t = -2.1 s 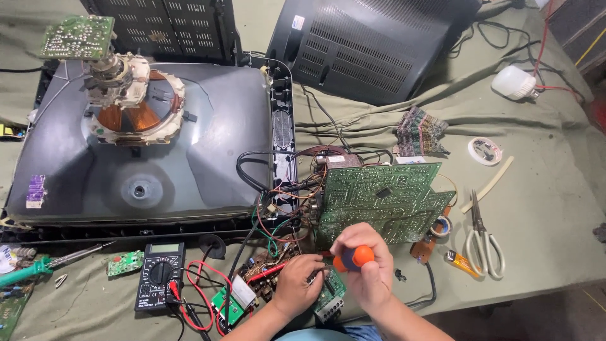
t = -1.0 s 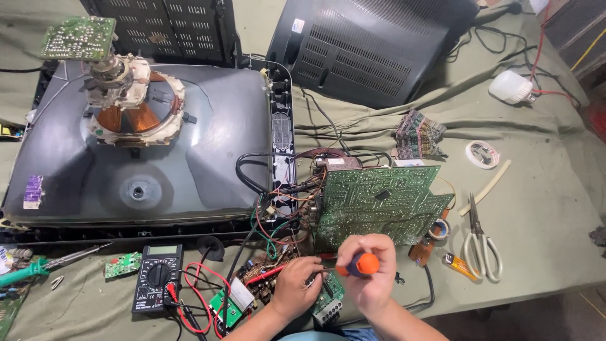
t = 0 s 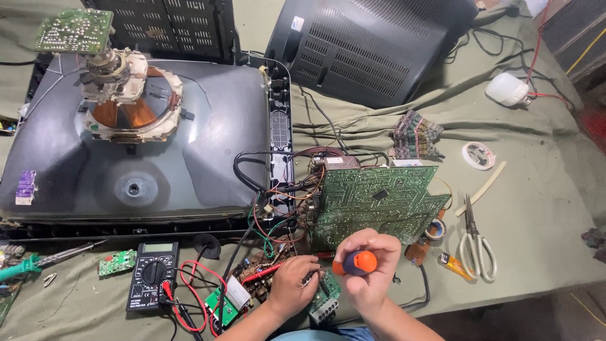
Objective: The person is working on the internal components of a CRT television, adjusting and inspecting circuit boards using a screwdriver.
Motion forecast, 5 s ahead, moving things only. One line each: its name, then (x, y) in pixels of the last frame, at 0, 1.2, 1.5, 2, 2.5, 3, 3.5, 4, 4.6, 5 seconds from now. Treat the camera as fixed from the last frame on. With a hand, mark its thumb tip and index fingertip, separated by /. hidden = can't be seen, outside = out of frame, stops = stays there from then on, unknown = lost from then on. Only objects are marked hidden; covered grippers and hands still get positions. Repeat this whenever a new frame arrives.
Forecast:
orange and blue screwdriver: (345, 266) (341, 260) (339, 258) (340, 257) (346, 265) (349, 264) (388, 276) (367, 293) (331, 299) (319, 299)
small green board with terminal blocks: (324, 296) (324, 296) (324, 296) (324, 296) (324, 295) (324, 295) (324, 292) (324, 291) (336, 291) (337, 288)
left hand: (320, 273)/(320, 268) (320, 273)/(320, 268) (321, 273)/(320, 268) (321, 274)/(320, 268) (319, 274)/(320, 268) (320, 273)/(320, 268) (324, 277)/(319, 264) (323, 279)/(317, 270) (335, 299)/(329, 273) (324, 314)/(329, 275)
right hand: (354, 286)/(368, 248) (356, 267)/(356, 245) (370, 261)/(354, 234) (358, 260)/(361, 243) (348, 275)/(362, 238) (360, 275)/(349, 239) (429, 293)/(410, 258) (414, 277)/(393, 270) (365, 301)/(353, 293) (344, 325)/(342, 304)

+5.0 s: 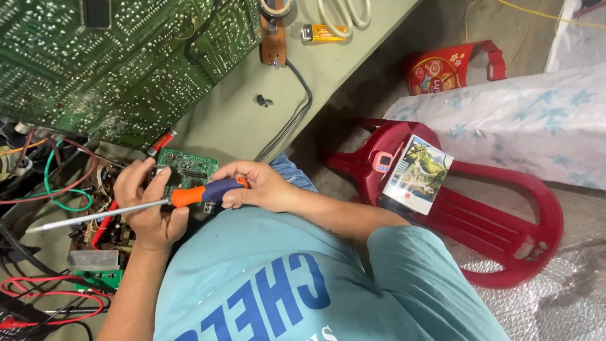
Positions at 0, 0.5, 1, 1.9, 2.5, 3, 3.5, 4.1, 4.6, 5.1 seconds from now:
orange and blue screwdriver: (180, 198) (188, 191) (198, 140) (225, 106) (229, 102) (221, 95) (222, 93) (225, 90) (224, 90) (214, 97)
thin red and black wire leads: hidden hidden hidden (121, 175) (121, 175) (121, 175) (121, 175) (120, 169) (129, 165) (65, 197)
left hand: (190, 215)/(169, 167) (195, 202)/(173, 169) (166, 197)/(133, 182) (162, 197)/(140, 188) (163, 199)/(139, 189) (161, 198)/(138, 189) (167, 207)/(137, 187) (132, 170)/(116, 173) (138, 164)/(134, 171) (44, 196)/(44, 188)
right hand: (224, 200)/(214, 177) (226, 193)/(221, 170) (298, 83)/(261, 92) (276, 58)/(274, 61) (256, 79)/(271, 80) (246, 81)/(263, 52) (249, 78)/(263, 50) (257, 74)/(263, 51) (256, 74)/(262, 53) (266, 73)/(278, 47)

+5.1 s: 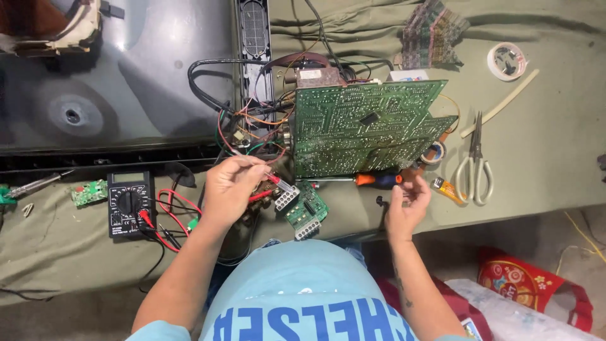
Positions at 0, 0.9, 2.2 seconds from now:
thin red and black wire leads: (270, 175) (288, 204) (290, 190)
left hand: (263, 168)/(266, 164) (296, 209)/(296, 206) (196, 257)/(177, 239)
right hand: (399, 187)/(418, 179) (284, 225)/(284, 198) (288, 211)/(282, 193)

